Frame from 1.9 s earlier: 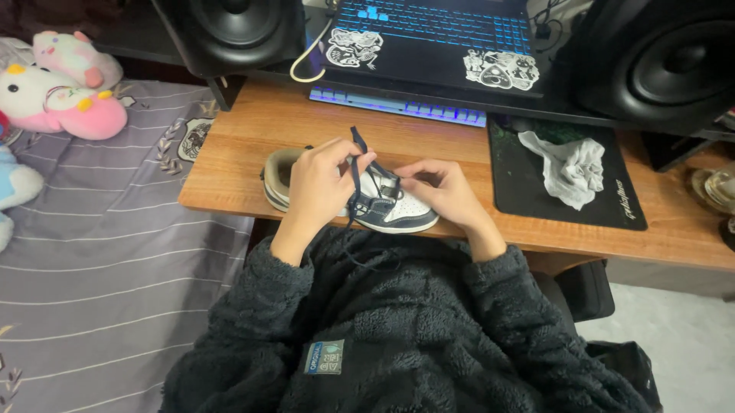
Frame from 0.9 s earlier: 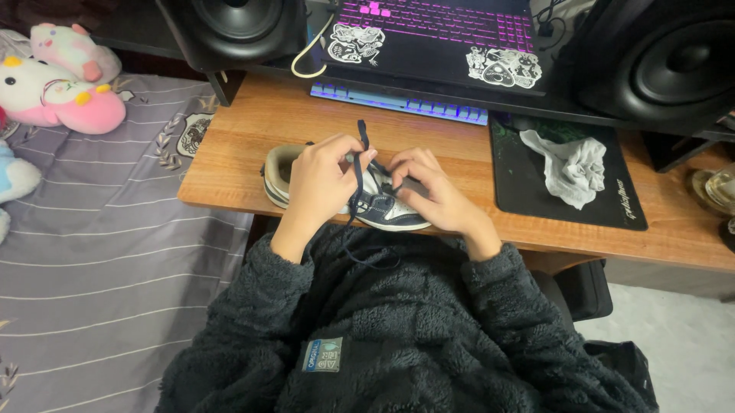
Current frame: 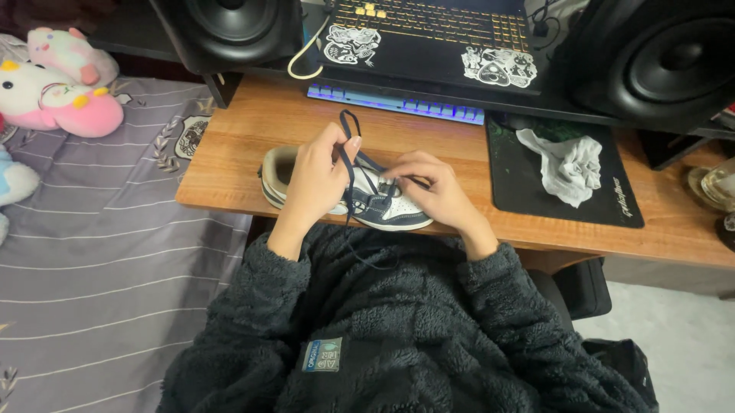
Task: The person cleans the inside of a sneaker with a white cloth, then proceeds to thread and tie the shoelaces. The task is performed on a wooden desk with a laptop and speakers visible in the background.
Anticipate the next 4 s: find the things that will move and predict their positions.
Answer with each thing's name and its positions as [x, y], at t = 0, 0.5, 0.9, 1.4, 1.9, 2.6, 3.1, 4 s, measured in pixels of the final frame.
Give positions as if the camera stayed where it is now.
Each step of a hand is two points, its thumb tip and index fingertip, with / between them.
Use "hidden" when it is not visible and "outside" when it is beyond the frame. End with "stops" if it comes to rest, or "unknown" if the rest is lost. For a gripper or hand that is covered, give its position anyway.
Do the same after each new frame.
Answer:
left hand: [357, 134]/[348, 153] [375, 155]/[368, 172] [373, 163]/[363, 173] [373, 158]/[366, 170] [372, 155]/[362, 170] [372, 154]/[364, 169] [371, 145]/[357, 155] [352, 162]/[346, 150]
right hand: [396, 181]/[386, 175] [393, 176]/[389, 174] [390, 174]/[390, 173] [394, 175]/[397, 174] [391, 180]/[397, 179] [391, 183]/[398, 182] [392, 180]/[384, 166] [364, 196]/[364, 193]

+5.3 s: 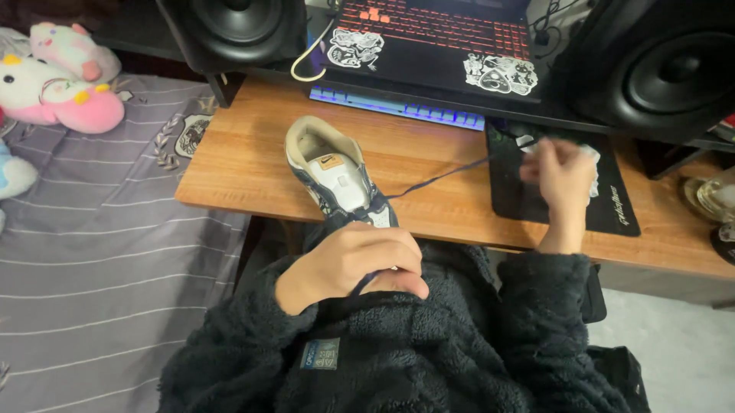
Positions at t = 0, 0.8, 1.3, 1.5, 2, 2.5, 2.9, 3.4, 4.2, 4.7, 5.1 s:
navy shoelace: [373, 206] [396, 202] [385, 206] [383, 204] [384, 201] [392, 199] [407, 206] [392, 218] [369, 195] [358, 196] [357, 197]
left hand: [430, 284]/[423, 276] [394, 209]/[390, 208] [366, 218]/[362, 219] [357, 223]/[358, 216] [356, 206]/[366, 197] [380, 194]/[384, 203] [396, 208]/[394, 222] [369, 225]/[370, 235] [239, 204]/[255, 220] [209, 195]/[198, 220] [206, 134]/[208, 159]
right hand: [545, 141]/[539, 143] [581, 191]/[524, 209] [652, 164]/[653, 144] [649, 164]/[652, 144] [584, 149]/[583, 130] [421, 198]/[410, 180] [425, 207]/[416, 222] [593, 182]/[570, 215] [489, 172]/[511, 180] [434, 180]/[416, 177] [392, 188]/[391, 182]

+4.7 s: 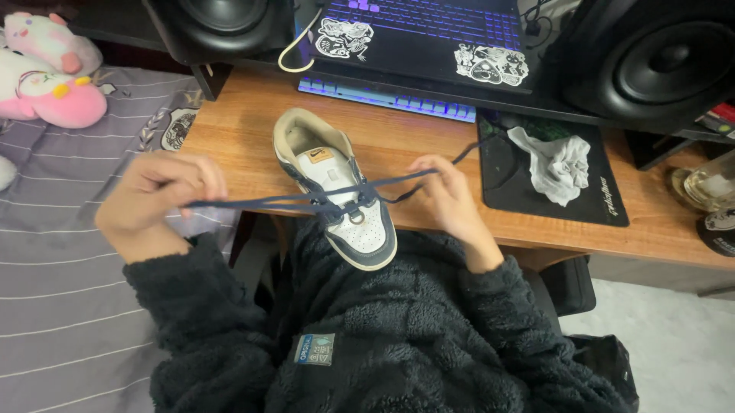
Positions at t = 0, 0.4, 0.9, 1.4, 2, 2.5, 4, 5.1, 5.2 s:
navy shoelace: [350, 190] [350, 192] [365, 196] stops
left hand: [196, 190]/[185, 217] [193, 127]/[196, 153] [354, 187]/[345, 188] [355, 194]/[348, 193] [360, 192]/[355, 192] [359, 192]/[353, 196] [365, 193]/[357, 195] [353, 198]/[343, 201] [359, 203]/[350, 201]
right hand: [428, 174]/[410, 171] [385, 183]/[384, 176] [383, 201]/[380, 180] [375, 196]/[376, 169] [378, 196]/[379, 171] [373, 198]/[377, 194] [362, 195]/[373, 192] [372, 195]/[377, 192] [371, 197]/[377, 191]

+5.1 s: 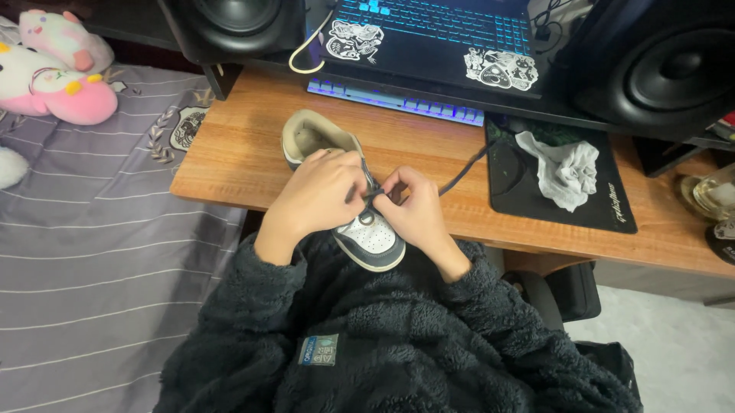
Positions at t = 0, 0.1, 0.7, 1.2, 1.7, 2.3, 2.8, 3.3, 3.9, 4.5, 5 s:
navy shoelace: [372, 197] [373, 197] [376, 195] [377, 200] [375, 203] [374, 210] [361, 205] [366, 211] [366, 209] [359, 203] [354, 199]
left hand: [360, 199]/[350, 201] [366, 204]/[356, 201] [374, 198]/[364, 199] [373, 199]/[360, 198] [369, 200]/[360, 198] [364, 201]/[348, 201] [325, 203]/[307, 205] [350, 191]/[338, 186] [362, 199]/[338, 204] [330, 190]/[320, 195] [268, 184]/[261, 187]
right hand: [379, 197]/[383, 193] [377, 198]/[383, 193] [381, 191]/[383, 186] [378, 198]/[380, 197] [370, 190]/[391, 201] [366, 193]/[397, 207] stops

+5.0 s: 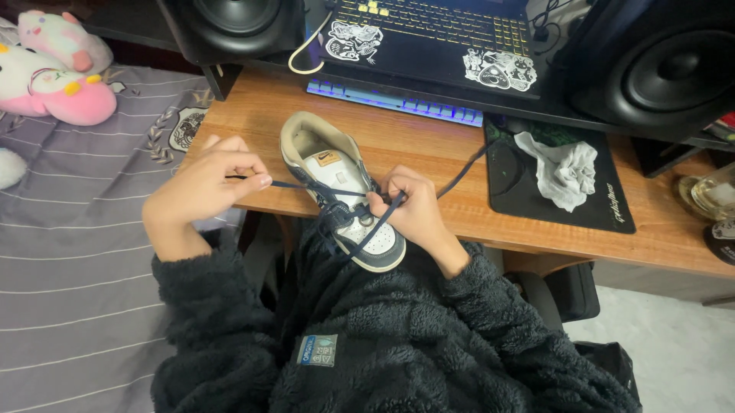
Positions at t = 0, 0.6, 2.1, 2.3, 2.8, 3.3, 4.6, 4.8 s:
navy shoelace: [354, 200] [384, 214] [365, 208] [361, 206] [352, 200] stops
left hand: [267, 185]/[260, 188] [393, 248]/[372, 217] [353, 194]/[358, 201] [335, 190]/[343, 200] [266, 194]/[260, 204] [304, 169]/[303, 157] [278, 188]/[263, 196] [266, 185]/[253, 194]

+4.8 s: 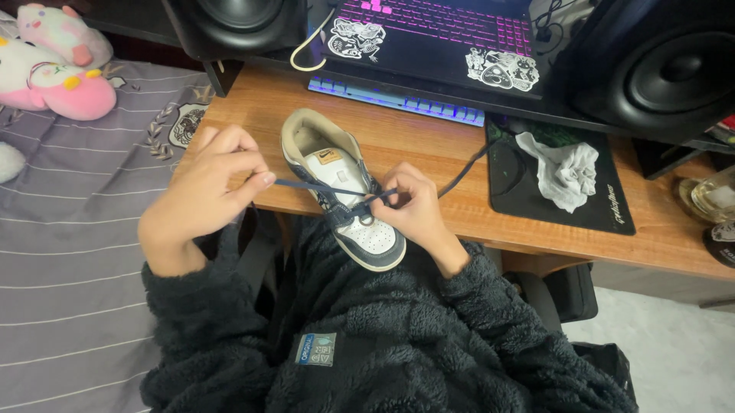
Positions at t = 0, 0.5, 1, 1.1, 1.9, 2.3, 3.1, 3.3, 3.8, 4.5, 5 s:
navy shoelace: [356, 200] [356, 198] [352, 194] [351, 193] [351, 194] [353, 195] [361, 199] [362, 199] [376, 198] [388, 204] [372, 197]
left hand: [269, 182]/[255, 190] [236, 166]/[222, 183] [208, 135]/[202, 161] [213, 130]/[209, 153] [217, 125]/[211, 151] [216, 114]/[213, 138] [282, 83]/[279, 90] [301, 102]/[298, 111] [382, 209]/[390, 194] [381, 203]/[378, 202] [423, 242]/[423, 237]
right hand: [369, 197]/[394, 205] [371, 197]/[377, 198] [365, 193]/[366, 190] [369, 191]/[366, 189] [375, 188]/[360, 184] [360, 215]/[364, 191] [377, 201]/[383, 206] [382, 198]/[384, 209] [413, 193]/[409, 212] [529, 253]/[509, 266] [554, 299]/[523, 305]

